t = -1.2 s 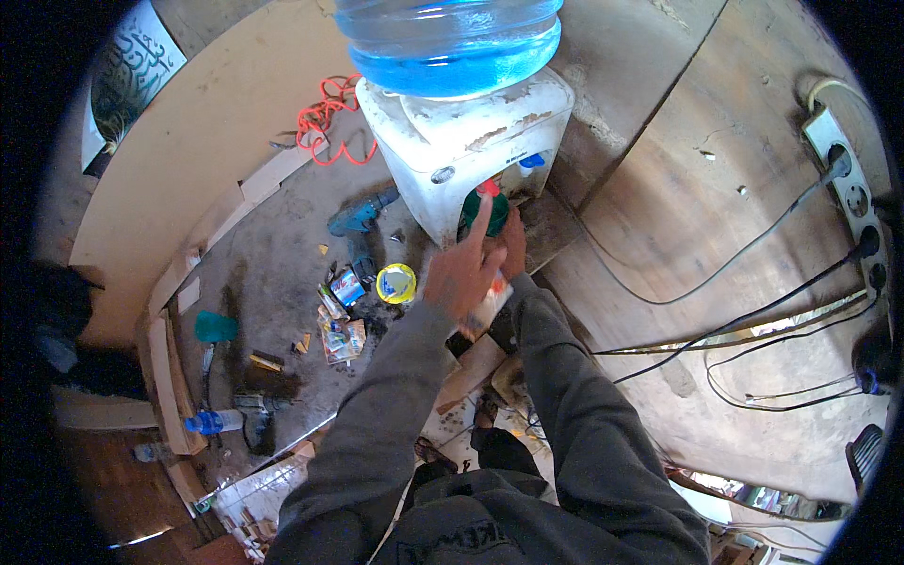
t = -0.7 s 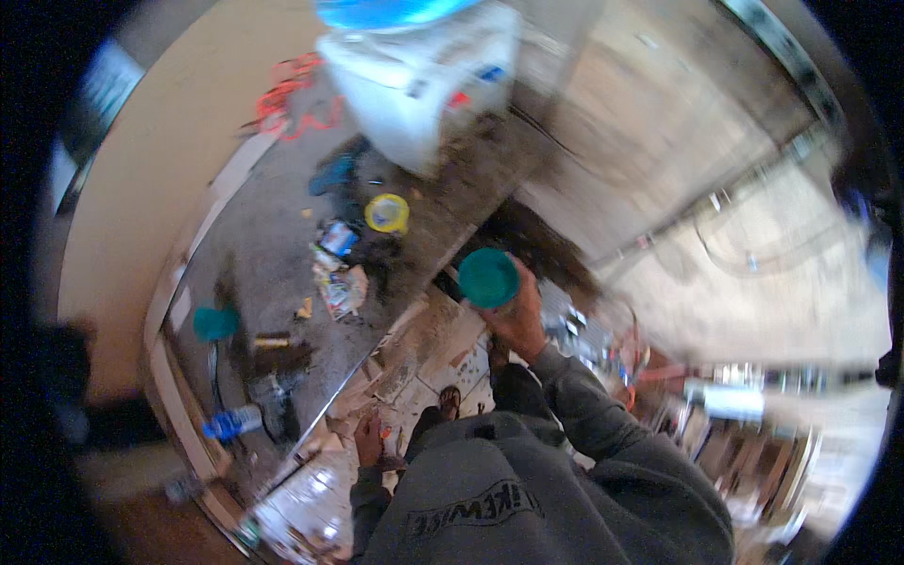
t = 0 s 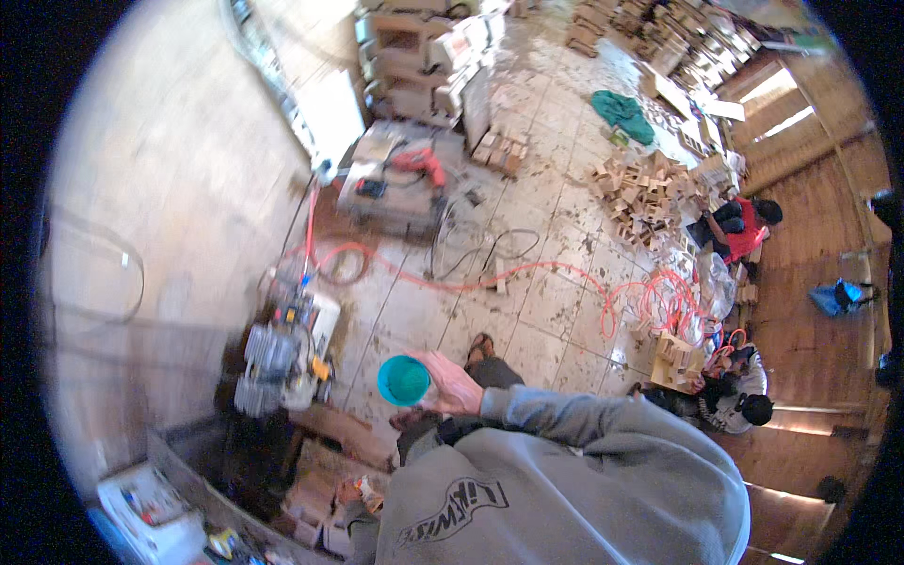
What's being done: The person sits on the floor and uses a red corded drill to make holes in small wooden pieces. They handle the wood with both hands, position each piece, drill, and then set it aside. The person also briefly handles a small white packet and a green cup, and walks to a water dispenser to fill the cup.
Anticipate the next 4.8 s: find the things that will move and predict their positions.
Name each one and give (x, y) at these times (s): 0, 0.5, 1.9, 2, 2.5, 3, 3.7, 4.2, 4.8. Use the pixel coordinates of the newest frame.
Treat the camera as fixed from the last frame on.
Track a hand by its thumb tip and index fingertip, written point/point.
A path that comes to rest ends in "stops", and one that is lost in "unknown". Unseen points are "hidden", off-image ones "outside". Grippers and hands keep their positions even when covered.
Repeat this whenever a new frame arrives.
green plastic cup: (404, 380) (589, 196) (601, 9) (590, 3) outside outside outside outside outside
small white and orange packet: (371, 494) hidden hidden hidden outside hidden hidden outside outside
left hand: (353, 481)/(354, 483) (428, 308)/(419, 316) (531, 83)/(528, 90) (529, 72)/(527, 78) outside outside outside outside outside
right hand: (417, 405)/(408, 357) (579, 213)/(599, 191) (598, 10)/(603, 9) (589, 4)/(594, 4) outside outside outside outside outside

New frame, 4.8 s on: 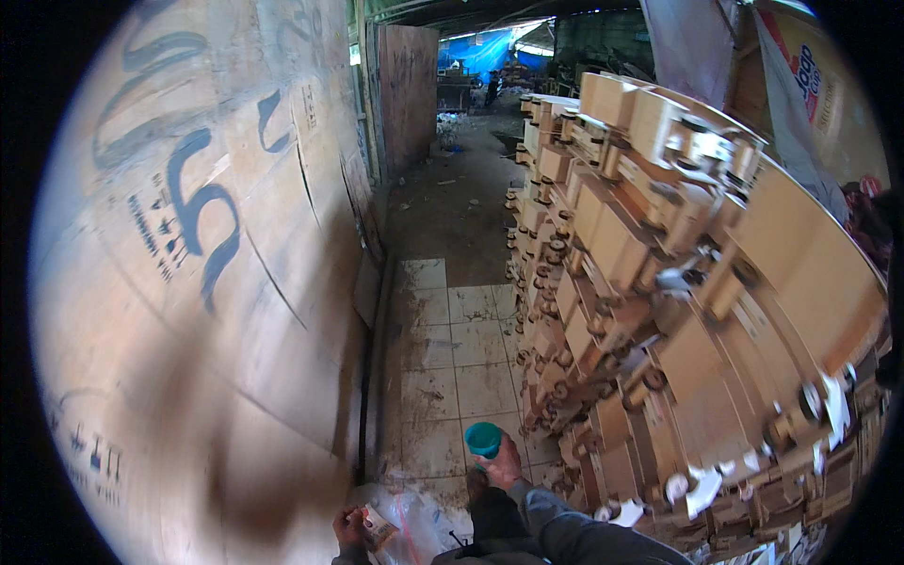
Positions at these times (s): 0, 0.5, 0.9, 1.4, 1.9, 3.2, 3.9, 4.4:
green plastic cup: (483, 439) (473, 287) (476, 240) (469, 233) (475, 155) (481, 251) (428, 405) outside
small white and orange packet: (377, 527) (362, 427) (358, 369) (357, 294) hidden (472, 249) (504, 376) (545, 488)
left hand: (357, 515)/(357, 514) (371, 486)/(371, 493) (356, 362)/(353, 366) (348, 283)/(345, 286) (370, 250)/(368, 255) (489, 250)/(485, 251) (522, 386)/(521, 390) (564, 493)/(558, 496)
right hand: (478, 454)/(498, 432) (466, 295)/(485, 283) (465, 248)/(484, 240) (462, 229)/(479, 228) (475, 146)/(483, 155) (475, 244)/(486, 265) (437, 392)/(419, 414) outside

